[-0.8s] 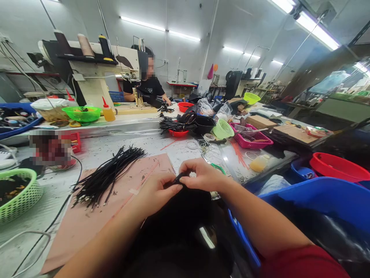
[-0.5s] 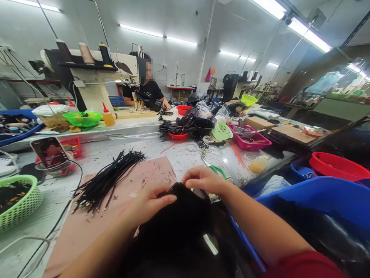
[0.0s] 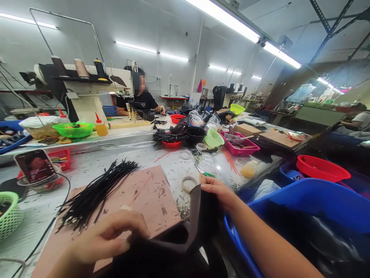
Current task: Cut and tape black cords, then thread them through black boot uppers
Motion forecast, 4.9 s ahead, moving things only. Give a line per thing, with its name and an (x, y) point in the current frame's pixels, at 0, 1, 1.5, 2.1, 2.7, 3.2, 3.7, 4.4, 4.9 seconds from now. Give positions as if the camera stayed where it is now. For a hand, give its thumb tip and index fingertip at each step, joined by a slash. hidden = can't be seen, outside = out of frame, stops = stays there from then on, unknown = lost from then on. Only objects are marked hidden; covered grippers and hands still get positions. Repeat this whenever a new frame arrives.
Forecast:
black boot upper: (179, 253) (172, 263) (170, 261) (170, 262) (177, 260) (174, 264) (168, 271) (170, 276) (170, 276)
left hand: (127, 240)/(144, 239) (166, 211)/(176, 201) (157, 209)/(165, 205) (158, 207)/(160, 214) (156, 209)/(160, 205) (157, 213)/(162, 210) (157, 214)/(162, 199) (157, 222)/(164, 207) (156, 219)/(164, 205)
right hand: (201, 186)/(205, 190) (174, 209)/(173, 215) (172, 211)/(176, 215) (172, 202)/(177, 217) (172, 208)/(174, 215) (172, 209)/(174, 218) (167, 226)/(167, 234) (166, 219)/(175, 234) (167, 216)/(171, 232)

